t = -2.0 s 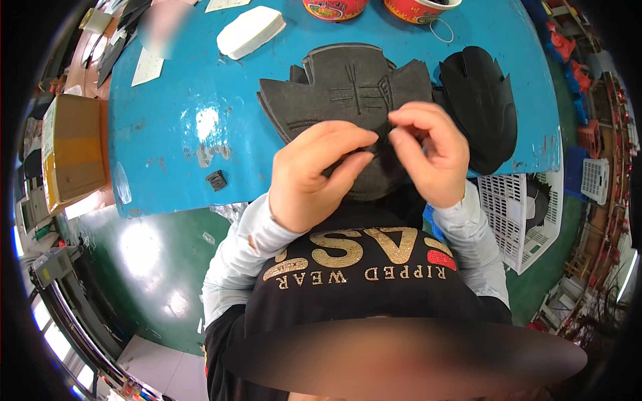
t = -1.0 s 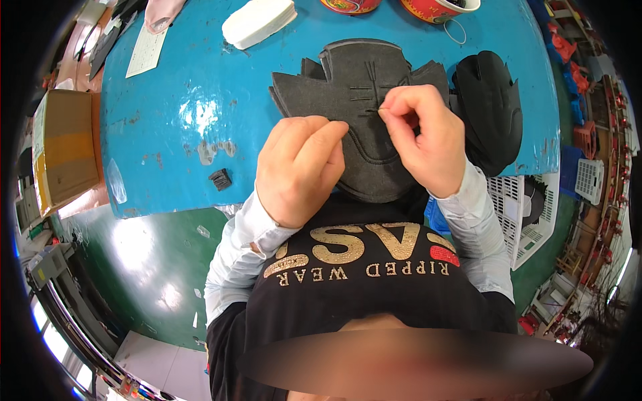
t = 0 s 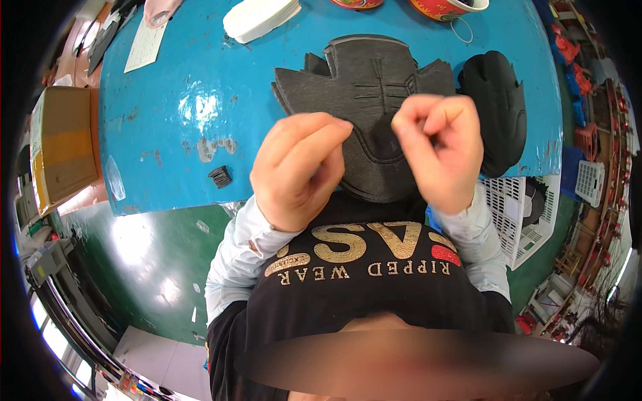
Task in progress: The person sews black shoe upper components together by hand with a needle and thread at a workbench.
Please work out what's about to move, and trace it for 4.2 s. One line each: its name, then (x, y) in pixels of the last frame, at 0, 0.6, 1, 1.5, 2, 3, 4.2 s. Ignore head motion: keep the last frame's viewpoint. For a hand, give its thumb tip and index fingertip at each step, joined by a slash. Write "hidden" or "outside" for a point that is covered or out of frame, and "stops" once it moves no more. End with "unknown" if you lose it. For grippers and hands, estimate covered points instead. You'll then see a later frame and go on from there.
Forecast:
black shoe upper panel: (369, 108) (369, 108) (369, 108) (369, 108) (369, 108) (513, 103) (492, 105)
left hand: (330, 146)/(342, 127) (337, 134)/(363, 107) (341, 137)/(363, 109) (331, 136)/(353, 104) (331, 131)/(358, 101) (334, 171)/(341, 153) (357, 147)/(374, 135)
right hand: (395, 124)/(423, 123) (386, 113)/(387, 108) (403, 118)/(394, 104) (388, 117)/(380, 106) (389, 116)/(377, 102) (552, 141)/(579, 147) (412, 103)/(421, 96)

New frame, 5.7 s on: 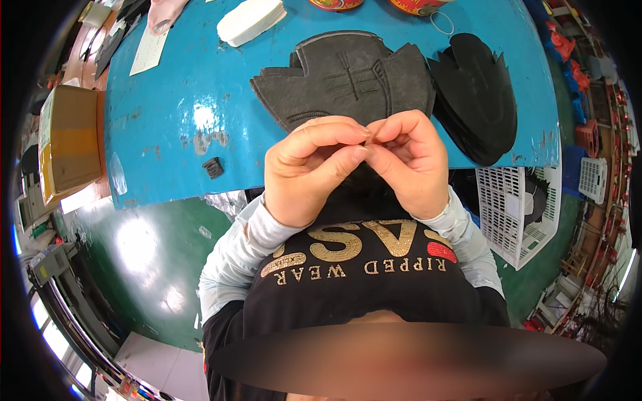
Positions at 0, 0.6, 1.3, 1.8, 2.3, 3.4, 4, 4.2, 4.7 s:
small bundle of black strips: hidden hidden hidden hidden hidden hidden (198, 141) (203, 112) (203, 112)
block of black strips: (213, 167) (213, 167) (213, 167) (213, 167) (213, 167) (213, 167) (213, 167) (213, 167) (279, 158)
left hand: (360, 158)/(359, 138) (331, 139)/(335, 125) (323, 134)/(346, 103) (321, 134)/(343, 103) (323, 132)/(341, 103) (261, 120)/(253, 99) (193, 140)/(198, 122) (198, 157)/(204, 118) (267, 152)/(251, 143)
right hand: (364, 153)/(376, 135) (382, 139)/(403, 123) (367, 103)/(357, 90) (373, 114)/(361, 100) (370, 111)/(358, 101) (400, 93)/(399, 82) (398, 85)/(394, 79) (396, 85)/(392, 79) (380, 102)/(388, 82)

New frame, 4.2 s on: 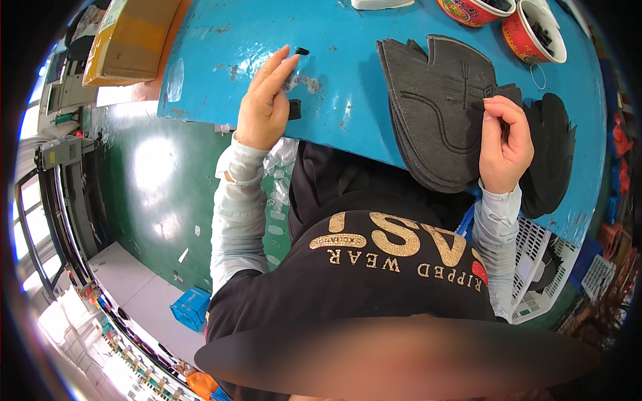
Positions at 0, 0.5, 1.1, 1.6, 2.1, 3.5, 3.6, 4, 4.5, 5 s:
block of black strips: (294, 109) (373, 126) (446, 135) (453, 151) (390, 118) (417, 142) (415, 140) (421, 145) hidden hidden
left hand: (273, 94)/(298, 59) (363, 115)/(352, 99) (450, 144)/(451, 117) (443, 157)/(447, 140) (396, 118)/(408, 103) (442, 154)/(457, 138) (441, 154)/(455, 138) (438, 151)/(457, 135) (415, 113)/(443, 107) (436, 110)/(463, 100)
right hand: (488, 112)/(489, 104) (474, 119)/(489, 106) (464, 149)/(477, 136) (459, 162)/(477, 156) (480, 109)/(495, 109) (450, 158)/(464, 144) (447, 157)/(461, 145) (454, 157)/(470, 153) (488, 118)/(501, 116) (480, 103)/(487, 97)

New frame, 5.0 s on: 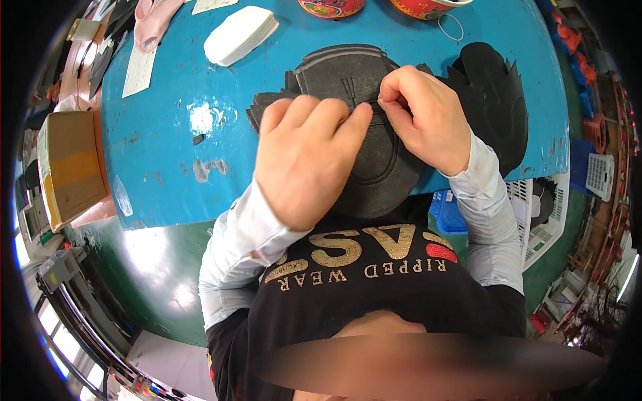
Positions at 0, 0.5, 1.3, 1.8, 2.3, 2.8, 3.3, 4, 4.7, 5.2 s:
block of black strips: hidden hidden (327, 200) (317, 178) (309, 159) (302, 143) (322, 199) hidden hidden hidden
left hand: (339, 136)/(361, 113) (342, 122)/(357, 101) (350, 192)/(358, 178) (308, 144)/(317, 126) (317, 141)/(336, 111) (310, 144)/(315, 121) (359, 195)/(356, 184) (307, 148)/(313, 136) (319, 158)/(339, 123) (317, 153)/(336, 120)
right hand: (387, 99)/(389, 92) (398, 105)/(389, 99) (366, 189)/(386, 169) (366, 111)/(366, 102) (374, 107)/(361, 94) (383, 121)/(374, 115) (369, 188)/(371, 167) (372, 122)/(378, 115) (383, 123)/(367, 109) (378, 125)/(362, 114)

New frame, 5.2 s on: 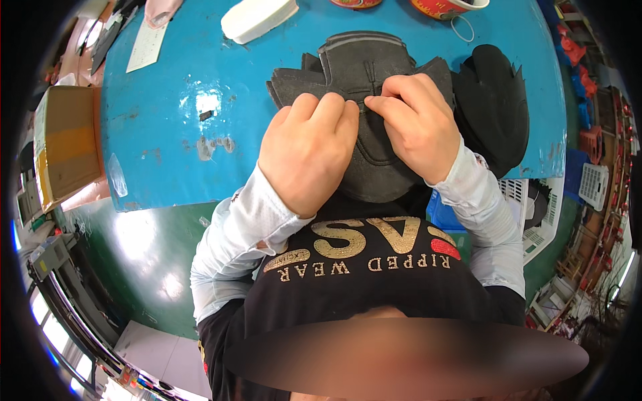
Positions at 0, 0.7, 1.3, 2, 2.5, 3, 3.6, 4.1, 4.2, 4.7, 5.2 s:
black shoe upper panel: (366, 108) (359, 110) (492, 101) stops
block of black strips: hidden (321, 148) (363, 148) (353, 151) (300, 139) hidden hidden hidden hidden hidden hidden
left hand: (328, 136)/(350, 104) (317, 148)/(326, 130) (361, 156)/(374, 123) (345, 156)/(354, 148) (305, 139)/(321, 127) (336, 144)/(361, 127) (339, 145)/(363, 128) (342, 154)/(376, 124) (342, 155)/(375, 126) (350, 142)/(380, 108) (348, 134)/(375, 110)
right hand: (390, 113)/(376, 100) (417, 113)/(432, 103) (470, 125)/(482, 113) (363, 158)/(372, 146) (394, 124)/(409, 122) (412, 96)/(425, 88) (398, 98)/(408, 93) (409, 101)/(419, 96) (404, 104)/(414, 98) (406, 107)/(407, 98) (416, 110)/(407, 97)

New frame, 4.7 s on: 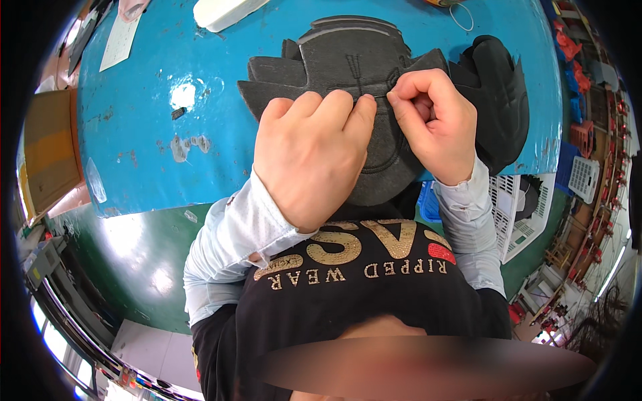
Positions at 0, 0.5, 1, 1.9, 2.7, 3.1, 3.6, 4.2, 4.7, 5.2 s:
left hand: (337, 139)/(371, 102) (335, 130)/(366, 104) (355, 179)/(365, 169) (308, 148)/(329, 122) (324, 133)/(341, 102) (356, 185)/(356, 170) (329, 145)/(343, 134) (335, 130)/(365, 101) (342, 111)/(365, 84) (363, 180)/(369, 166)
right hand: (399, 100)/(401, 91) (410, 104)/(402, 90) (374, 176)/(384, 161) (374, 113)/(380, 103) (379, 113)/(365, 98) (371, 177)/(377, 158) (402, 136)/(423, 134) (391, 98)/(393, 87) (400, 91)/(387, 77) (381, 175)/(391, 151)

